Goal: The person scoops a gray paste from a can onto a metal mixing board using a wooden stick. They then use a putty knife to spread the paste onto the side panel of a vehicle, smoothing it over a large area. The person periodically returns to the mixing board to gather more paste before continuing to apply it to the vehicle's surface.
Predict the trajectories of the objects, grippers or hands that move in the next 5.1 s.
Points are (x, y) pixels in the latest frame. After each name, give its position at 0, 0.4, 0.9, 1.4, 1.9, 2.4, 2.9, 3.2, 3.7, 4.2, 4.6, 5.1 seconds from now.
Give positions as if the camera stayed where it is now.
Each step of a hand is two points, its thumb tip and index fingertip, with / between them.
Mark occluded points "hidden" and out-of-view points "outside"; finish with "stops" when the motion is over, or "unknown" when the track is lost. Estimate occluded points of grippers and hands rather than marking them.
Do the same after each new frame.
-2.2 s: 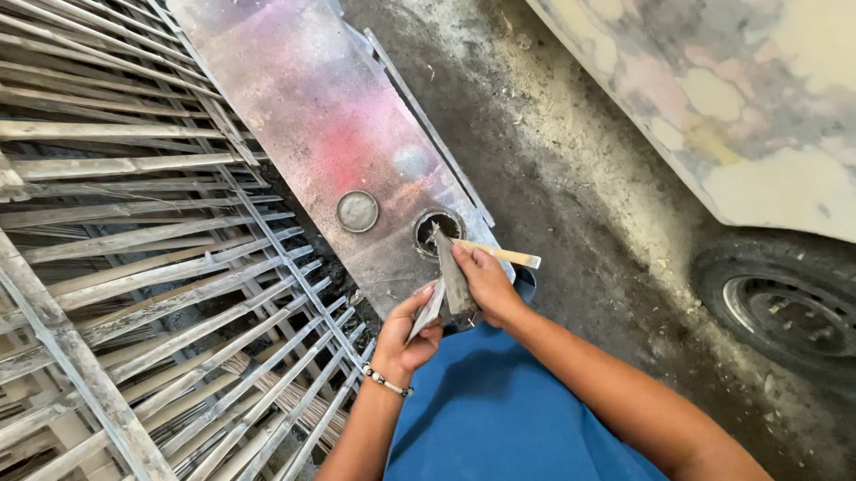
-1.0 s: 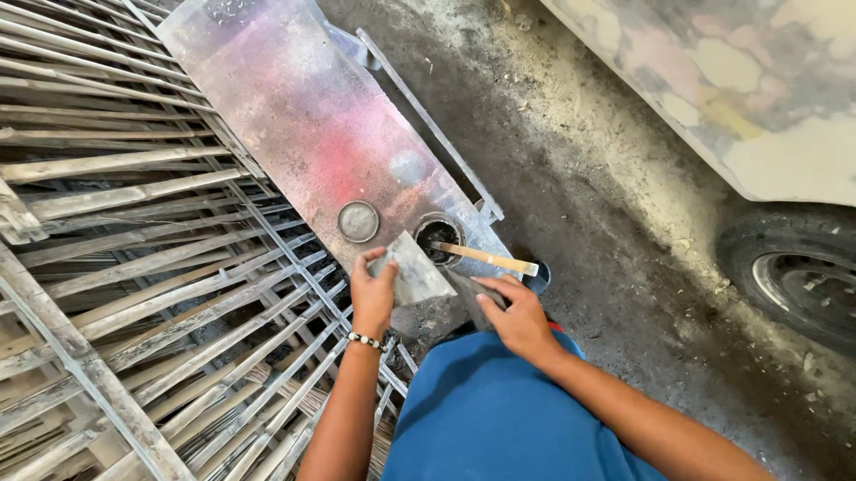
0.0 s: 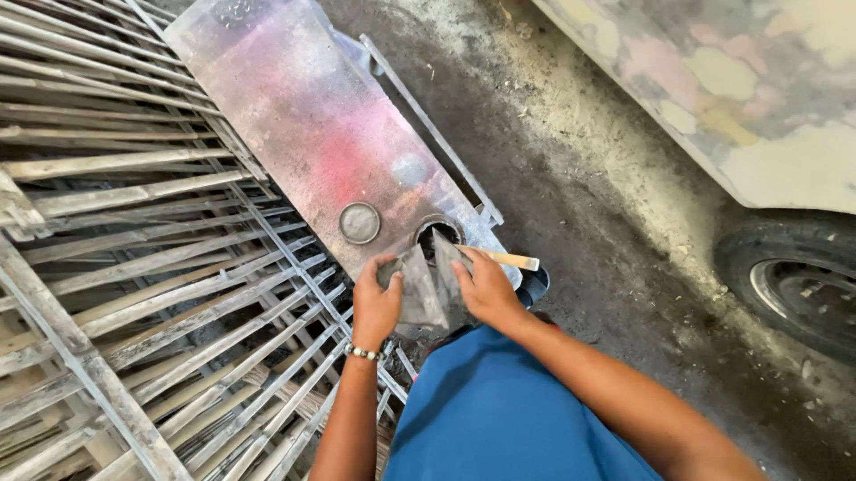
metal mixing blade: (416, 290) (411, 305) (391, 297) (414, 303) (411, 309) (423, 308) (423, 305) (422, 307) (416, 306) (417, 309) (404, 306) (404, 287)
metal putty knife: (448, 269) (461, 292) (471, 289) (496, 298) (477, 323) (477, 329) (479, 326) (481, 325) (480, 328) (497, 308) (540, 304) (613, 335)
wooden stick: (495, 257) (495, 257) (495, 257) (466, 251) (425, 271) (418, 279) (418, 277) (417, 275) (417, 281) (447, 262) (470, 253) (498, 276)
left hand: (398, 273)/(392, 258) (392, 289)/(388, 275) (378, 286)/(375, 273) (395, 296)/(397, 295) (431, 307)/(423, 296) (431, 301)/(425, 290) (433, 303)/(427, 297) (433, 303)/(427, 297) (421, 303)/(415, 299) (426, 303)/(419, 301) (387, 300)/(390, 296) (375, 277)/(382, 275)
right hand: (454, 263)/(458, 249) (473, 278)/(470, 291) (482, 279)/(482, 265) (488, 239)/(477, 243) (453, 264)/(451, 252) (446, 278)/(437, 263) (446, 274)/(439, 265) (448, 269)/(440, 259) (444, 281)/(433, 266) (475, 247)/(463, 248) (526, 231)/(506, 234) (590, 244)/(558, 242)

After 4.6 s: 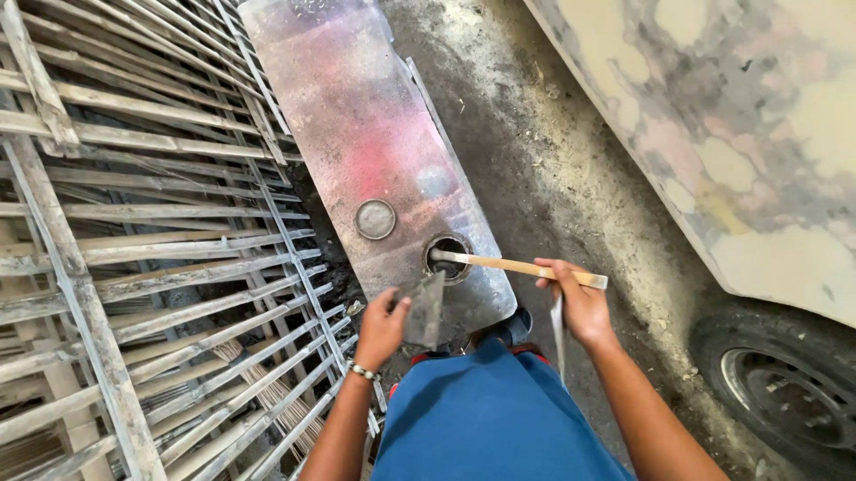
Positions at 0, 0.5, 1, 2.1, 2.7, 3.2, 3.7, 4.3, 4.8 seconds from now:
metal mixing blade: (421, 310) (422, 292) (443, 275) (435, 286) (426, 293) (425, 294) (410, 289) (423, 278) (422, 277)
metal putty knife: (558, 334) (633, 373) (618, 432) (608, 444) (580, 385) (505, 347) (553, 347) (593, 402) (621, 449)
wooden stick: (518, 267) (559, 284) (546, 331) (542, 343) (521, 300) (471, 288) (509, 279) (528, 314) (525, 349)
left hand: (408, 300)/(409, 298) (398, 276)/(404, 277) (415, 264)/(429, 261) (399, 272)/(414, 268) (391, 281)/(408, 277) (391, 286)/(402, 282) (376, 283)/(389, 281) (383, 271)/(401, 263) (386, 271)/(403, 264)
right hand: (559, 263)/(537, 263) (629, 284)/(594, 278) (589, 370)/(573, 344) (594, 367)/(574, 349) (567, 316)/(553, 299) (481, 292)/(474, 285) (543, 281)/(532, 273) (582, 329)/(569, 312) (581, 394)/(554, 374)

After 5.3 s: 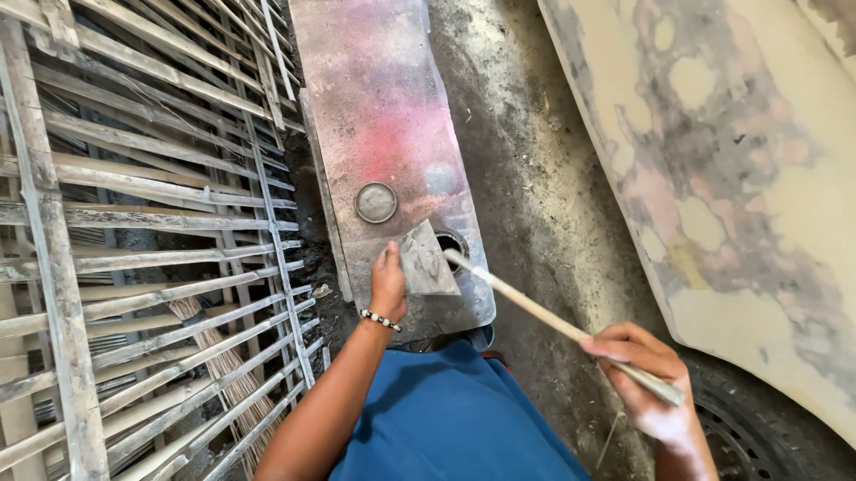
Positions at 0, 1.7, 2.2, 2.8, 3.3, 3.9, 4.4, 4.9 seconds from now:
metal mixing blade: (425, 262) (496, 250) (675, 324) (747, 234) outside (803, 129) outside outside
metal putty knife: (609, 438) (540, 330) (706, 295) (796, 305) (780, 213) outside outside outside
wooden stick: (562, 326) (402, 303) (402, 303) hidden hidden hidden hidden hidden
left hand: (391, 243)/(407, 242) (471, 219)/(486, 221) (661, 280)/(659, 281) (736, 199)/(729, 205) outside (797, 112)/(809, 114) outside outside
right hand: (608, 374)/(586, 348) (553, 333)/(533, 327) (735, 302)/(701, 285) (803, 326)/(786, 307) (772, 217)/(772, 210) outside outside outside

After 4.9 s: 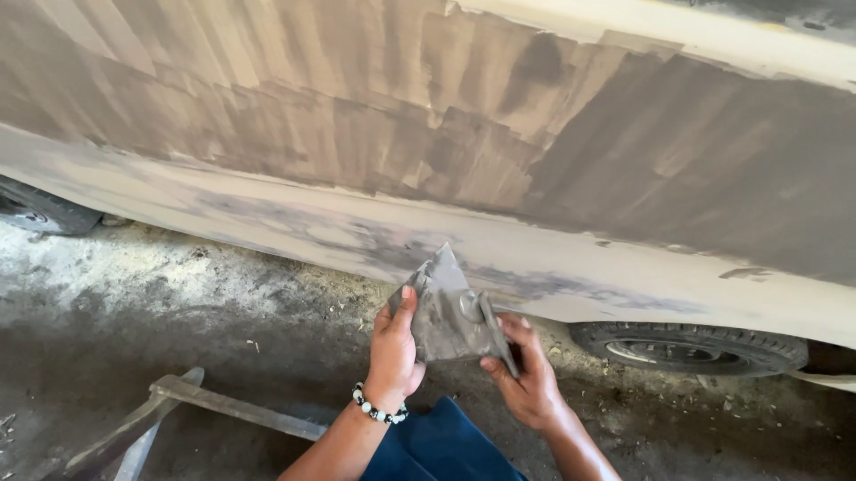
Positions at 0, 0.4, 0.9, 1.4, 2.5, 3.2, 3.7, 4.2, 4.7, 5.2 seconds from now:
metal mixing blade: (444, 310) (430, 285) (373, 256) (364, 251) (402, 267) (387, 267) (387, 272) (378, 278) stops
metal putty knife: (500, 337) (500, 358) (386, 248) (359, 259) (529, 100) (521, 51) (522, 62) (500, 152) (483, 220) (486, 221)
left hand: (405, 292)/(426, 283) (387, 268)/(408, 259) (353, 260)/(375, 248) (338, 265)/(365, 250) (358, 257)/(400, 252) (346, 255)/(385, 252) (344, 258)/(380, 255) (335, 265)/(371, 258) stops
right hand: (483, 364)/(494, 326) (499, 372)/(499, 344) (396, 296)/(384, 248) (362, 296)/(350, 246) (554, 156)/(533, 114) (526, 94)/(494, 57) (517, 99)/(482, 43) (490, 169)/(470, 132) (467, 223)/(463, 204) (483, 248)/(468, 211)

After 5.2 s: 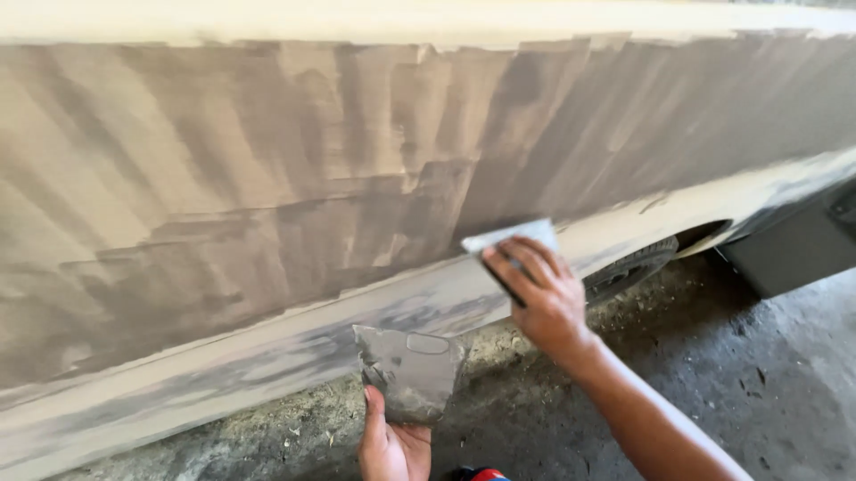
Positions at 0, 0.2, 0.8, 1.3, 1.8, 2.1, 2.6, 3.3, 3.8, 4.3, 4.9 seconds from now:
metal mixing blade: (411, 371) (412, 371) (397, 381) (386, 388) (392, 377) (391, 375) (396, 372) (392, 375) stops
metal putty knife: (508, 249) (547, 176) (527, 105) (500, 228) (491, 249) (557, 104) (507, 216) (522, 171) (479, 255) (504, 84) (474, 235)
left hand: (365, 391)/(387, 362) (366, 392)/(384, 363) (350, 402)/(368, 370) (337, 415)/(363, 381) (346, 397)/(366, 363) (344, 394)/(367, 361) (349, 391)/(373, 359) (347, 396)/(368, 361) stops
right hand: (515, 273)/(491, 249) (544, 205)/(524, 178) (519, 144)/(491, 103) (477, 249)/(471, 232) (490, 272)/(476, 252) (558, 138)/(539, 108) (505, 233)/(489, 210) (506, 190)/(489, 172) (489, 273)/(465, 252) (518, 119)/(483, 94) (464, 253)/(450, 238)

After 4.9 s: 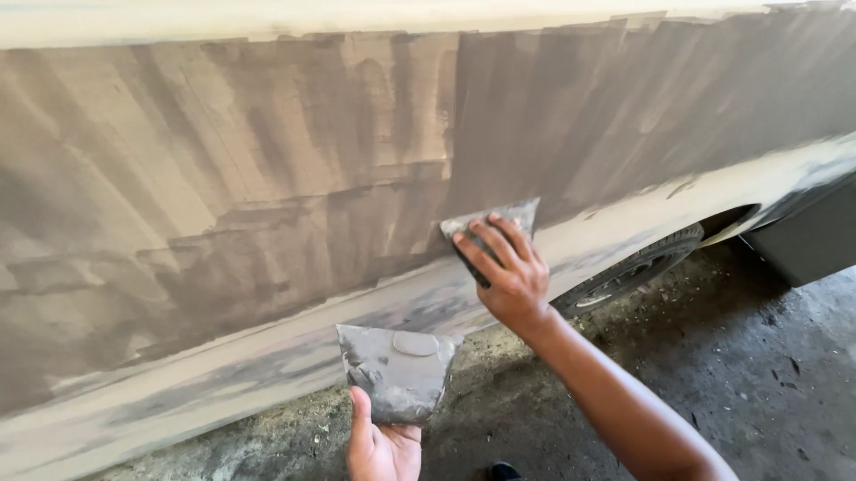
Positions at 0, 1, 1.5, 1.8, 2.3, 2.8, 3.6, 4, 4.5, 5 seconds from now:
metal mixing blade: (396, 371) (396, 355) (403, 365) (390, 362) (395, 349) (397, 329) (403, 337) (412, 335) (413, 341) (406, 348)
metal putty knife: (487, 231) (494, 79) (500, 219) (456, 279) (414, 334) (408, 368) (479, 66) (476, 55) (510, 62) (520, 110)
left hand: (350, 389)/(373, 357) (346, 379)/(373, 343) (354, 388)/(378, 351) (343, 387)/(370, 350) (363, 379)/(380, 337) (370, 369)/(383, 327) (362, 366)/(390, 324) (367, 367)/(395, 327) (364, 372)/(385, 332) (358, 379)/(378, 337)
right hand: (476, 250)/(461, 233) (490, 121)/(456, 82) (483, 236)/(471, 221) (462, 291)/(445, 277) (458, 364)/(417, 335) (450, 384)/(413, 351) (551, 103)/(489, 64) (547, 101)/(483, 56) (526, 109)/(478, 58) (540, 134)/(502, 115)

